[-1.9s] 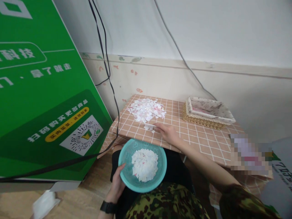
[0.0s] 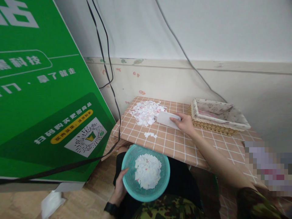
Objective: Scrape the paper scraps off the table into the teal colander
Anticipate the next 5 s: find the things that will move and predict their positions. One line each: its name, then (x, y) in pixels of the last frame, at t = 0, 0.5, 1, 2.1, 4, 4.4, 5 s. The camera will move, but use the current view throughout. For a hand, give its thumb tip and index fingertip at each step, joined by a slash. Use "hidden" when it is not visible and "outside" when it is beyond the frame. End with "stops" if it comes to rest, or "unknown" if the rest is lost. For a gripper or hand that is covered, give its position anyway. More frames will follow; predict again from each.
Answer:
teal plastic colander: (146, 173) (146, 171) (145, 171) (142, 170) (140, 171) (139, 170) (134, 170)
white scraper card: (168, 120) (163, 122) (158, 119) (155, 126) (161, 138) (159, 136) (152, 136)
left hand: (129, 169)/(132, 168) (129, 169)/(132, 168) (128, 169)/(131, 168) (125, 167)/(129, 165) (119, 167)/(124, 162) (118, 165)/(122, 161) (113, 162)/(117, 160)
right hand: (172, 119)/(171, 116) (167, 121)/(167, 117) (162, 118)/(160, 115) (159, 125)/(157, 122) (166, 134)/(168, 131) (163, 134)/(165, 130) (156, 134)/(159, 130)

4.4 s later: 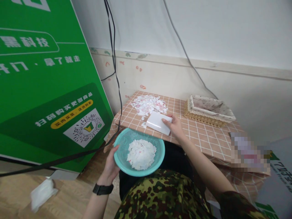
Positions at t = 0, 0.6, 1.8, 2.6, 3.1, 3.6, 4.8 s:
white scraper card: (159, 123) (153, 123) (153, 115) (147, 119) (157, 113) (156, 113) (153, 112)
right hand: (163, 121)/(165, 118) (157, 121)/(159, 118) (157, 112)/(159, 110) (150, 117)/(152, 114) (161, 110)/(162, 107) (160, 111)/(161, 108) (157, 110)/(158, 107)

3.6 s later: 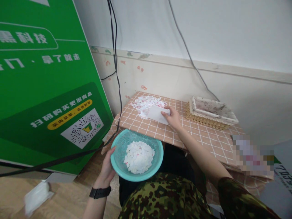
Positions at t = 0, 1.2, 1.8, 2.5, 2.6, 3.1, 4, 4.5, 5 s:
white scraper card: (158, 114) (155, 113) (152, 113) (151, 114) (151, 114) (151, 114) (154, 114) (158, 114) (158, 115)
right hand: (163, 112)/(163, 109) (159, 111)/(160, 108) (156, 111)/(155, 107) (156, 112)/(154, 109) (156, 112)/(154, 109) (155, 112)/(153, 109) (158, 112)/(156, 109) (162, 112)/(160, 108) (162, 113)/(160, 109)

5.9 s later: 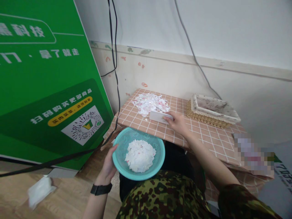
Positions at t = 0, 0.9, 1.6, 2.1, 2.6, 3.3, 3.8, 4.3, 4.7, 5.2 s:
white scraper card: (160, 117) (151, 128) (163, 116) (159, 116) (161, 114) (154, 113) (154, 113) (154, 112) (155, 114) (152, 112)
right hand: (164, 117)/(163, 115) (158, 136)/(151, 130) (168, 119)/(166, 115) (163, 117)/(162, 115) (164, 115)/(163, 114) (158, 113)/(157, 113) (159, 111)/(158, 111) (159, 110)/(159, 111) (158, 111)/(159, 112) (157, 110)/(156, 110)

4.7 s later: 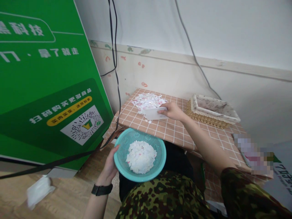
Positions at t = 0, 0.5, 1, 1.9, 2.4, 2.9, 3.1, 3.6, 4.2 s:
white scraper card: (155, 114) (152, 112) (151, 111) (152, 110) (153, 110) (154, 112) (154, 110) (152, 111) (151, 109)
right hand: (159, 111)/(159, 112) (157, 110)/(156, 110) (155, 109)/(154, 109) (155, 109)/(156, 110) (157, 108)/(157, 108) (157, 110)/(157, 110) (158, 108)/(158, 109) (156, 110)/(156, 111) (156, 108)/(155, 108)

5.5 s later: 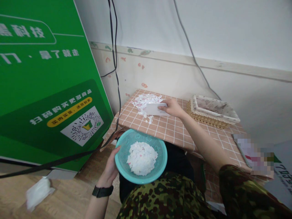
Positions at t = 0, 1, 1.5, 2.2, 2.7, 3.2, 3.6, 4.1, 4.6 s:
white scraper card: (156, 109) (159, 111) (160, 111) (163, 113) (158, 114) (154, 109) (160, 114) (161, 117) (156, 126)
right hand: (160, 108)/(160, 108) (162, 109)/(162, 109) (163, 110)/(163, 111) (167, 113)/(166, 114) (160, 113)/(160, 113) (157, 108)/(157, 109) (163, 113)/(163, 114) (166, 119)/(164, 118) (161, 130)/(155, 126)

